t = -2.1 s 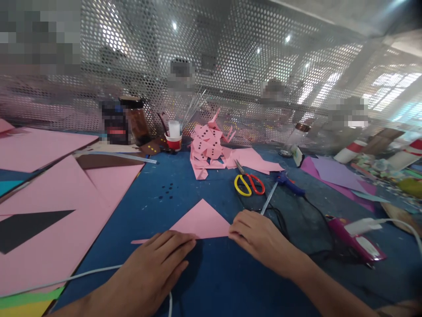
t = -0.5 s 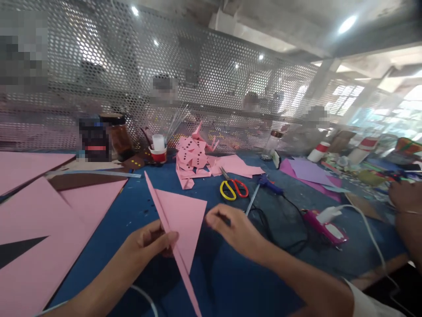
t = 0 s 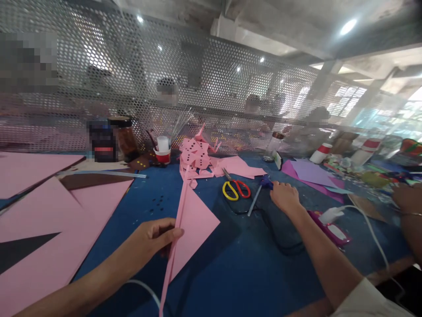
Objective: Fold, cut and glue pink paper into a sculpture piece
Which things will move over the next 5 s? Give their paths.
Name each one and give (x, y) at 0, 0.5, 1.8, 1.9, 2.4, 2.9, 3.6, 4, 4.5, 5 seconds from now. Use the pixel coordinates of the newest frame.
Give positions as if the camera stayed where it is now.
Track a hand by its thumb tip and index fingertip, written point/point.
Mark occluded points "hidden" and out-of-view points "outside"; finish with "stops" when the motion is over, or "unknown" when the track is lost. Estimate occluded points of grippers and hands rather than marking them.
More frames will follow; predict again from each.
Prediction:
folded pink paper triangle: (192, 229) (193, 236) (190, 244) stops
blue hot glue gun: (268, 183) (275, 178) (218, 215) (218, 219) (215, 231) (211, 236) (207, 238) (207, 241) (208, 239) (210, 234)
left hand: (188, 230)/(170, 246) (186, 228)/(182, 219) (170, 248)/(166, 257) (169, 244)/(166, 254) (162, 251)/(165, 253) (165, 247)/(164, 253) (171, 243)/(164, 254) (171, 242)/(164, 254) (169, 244)/(165, 254) (166, 247)/(164, 254)
right hand: (275, 190)/(276, 187) (279, 186)/(281, 179) (211, 229)/(209, 231) (211, 232)/(210, 233) (211, 244)/(220, 244) (209, 247)/(221, 248) (208, 250)/(217, 250) (208, 252)/(217, 251) (209, 249)/(218, 250) (212, 243)/(221, 244)

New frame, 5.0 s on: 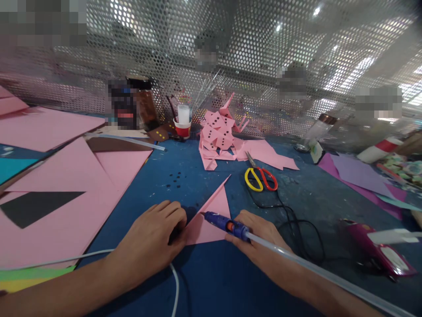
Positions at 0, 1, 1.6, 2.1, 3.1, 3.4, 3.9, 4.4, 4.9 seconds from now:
folded pink paper triangle: (205, 226) (206, 224) (207, 224) (206, 224) (207, 222) (209, 225) (217, 227) (214, 233) (212, 240)
blue hot glue gun: (229, 225) (236, 212) (237, 210) (233, 216) (299, 178) (309, 183) (312, 188) stops
left hand: (181, 226)/(179, 234) (179, 227)/(180, 233) (180, 226)/(180, 232) (180, 227)/(179, 233) (183, 225)/(178, 229) (183, 223)/(177, 229) (182, 220)/(181, 225) (190, 220)/(190, 222) (191, 223)/(187, 228)
right hand: (229, 234)/(239, 238) (234, 221)/(243, 225) (235, 220)/(242, 223) (233, 226)/(241, 228) (299, 185)/(304, 177) (311, 192)/(317, 186) (249, 192)/(240, 189) (228, 208)/(228, 214) (227, 213)/(227, 222)

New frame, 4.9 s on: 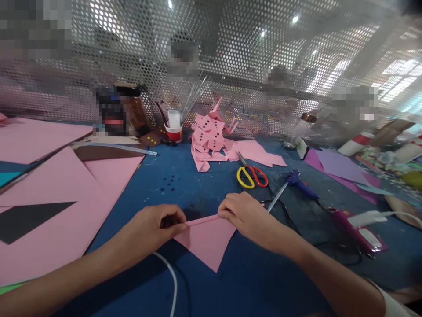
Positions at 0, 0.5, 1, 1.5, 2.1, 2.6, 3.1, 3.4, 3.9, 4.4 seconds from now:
left hand: (187, 223)/(183, 228) (185, 225)/(181, 230) (182, 220)/(181, 228) (182, 231)/(198, 227) (193, 239)/(197, 230) (189, 235)/(194, 230) (185, 234)/(191, 236) (182, 235)/(201, 224) (178, 236)/(202, 234) (183, 235)/(203, 232)
right hand: (221, 210)/(221, 219) (216, 212)/(217, 221) (218, 214)/(219, 221) (215, 214)/(218, 217) (215, 220)/(207, 218) (224, 216)/(220, 219) (222, 218)/(216, 217) (220, 217)/(210, 212) (221, 212)/(206, 207) (221, 213)/(205, 208)

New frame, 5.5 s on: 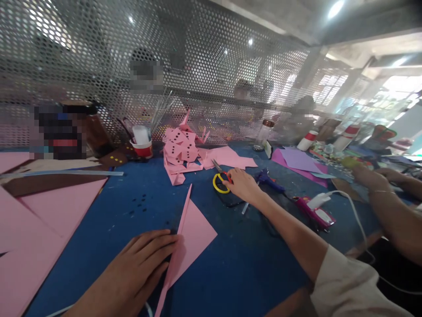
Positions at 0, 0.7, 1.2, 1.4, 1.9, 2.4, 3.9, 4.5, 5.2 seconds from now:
folded pink paper triangle: (191, 239) (189, 242) (189, 242) (189, 242) (188, 244) (187, 246) (190, 240) (190, 241) (188, 247)
scissors with red and yellow handles: (222, 179) (233, 176) (233, 170) (215, 190) (188, 207) (184, 206) (192, 186) (193, 186) (182, 209)
left hand: (165, 261)/(180, 244) (165, 261)/(181, 251) (166, 262)/(182, 253) (165, 263)/(182, 252) (164, 262)/(181, 255) (164, 262)/(181, 251) (169, 270)/(182, 254) (168, 268)/(181, 253) (168, 278)/(177, 273)
right hand: (225, 181)/(228, 178) (233, 178)/(239, 172) (229, 181)/(228, 176) (203, 191)/(208, 200) (170, 217)/(184, 227) (168, 215)/(181, 228) (179, 194)/(191, 202) (178, 194)/(189, 203) (164, 221)/(180, 228)

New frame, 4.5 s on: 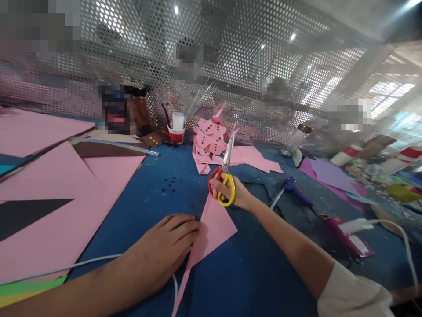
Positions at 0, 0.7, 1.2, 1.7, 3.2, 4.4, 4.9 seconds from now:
folded pink paper triangle: (211, 229) (210, 234) (207, 238) (206, 239) (211, 229) stops
scissors with red and yellow handles: (224, 178) (214, 197) (209, 210) (208, 215) (227, 176) (255, 175) (260, 178)
left hand: (190, 248)/(202, 238) (190, 256)/(198, 255) (192, 256)/(193, 260) (193, 266)/(192, 263) (193, 262)/(192, 266) (191, 253)/(196, 264) (196, 252)/(195, 260)
right hand: (208, 182)/(215, 193) (196, 204)/(207, 215) (189, 230)/(200, 230) (188, 233)/(200, 233) (212, 176)/(218, 187) (255, 174)/(257, 172) (214, 199)/(207, 197)

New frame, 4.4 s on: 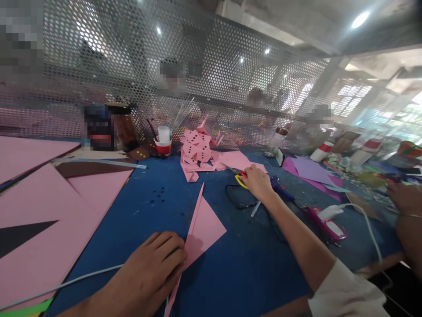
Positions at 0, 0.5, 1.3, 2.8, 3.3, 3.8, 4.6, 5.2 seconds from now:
folded pink paper triangle: (201, 232) (202, 235) (200, 222) (194, 243) (188, 249) (187, 244) (187, 244) (192, 241)
left hand: (182, 257)/(187, 268) (186, 255)/(187, 264) (178, 221)/(173, 225) (168, 228)/(165, 235) (170, 233)/(170, 235) (168, 233)/(168, 235) (174, 235)/(180, 236) (184, 260)/(185, 249)
right hand: (241, 176)/(243, 174) (203, 204)/(197, 203) (224, 197)/(222, 200) (221, 217)/(219, 215) (195, 293)/(202, 262) (202, 272)/(198, 259) (196, 245)/(198, 244) (201, 238)/(202, 237)

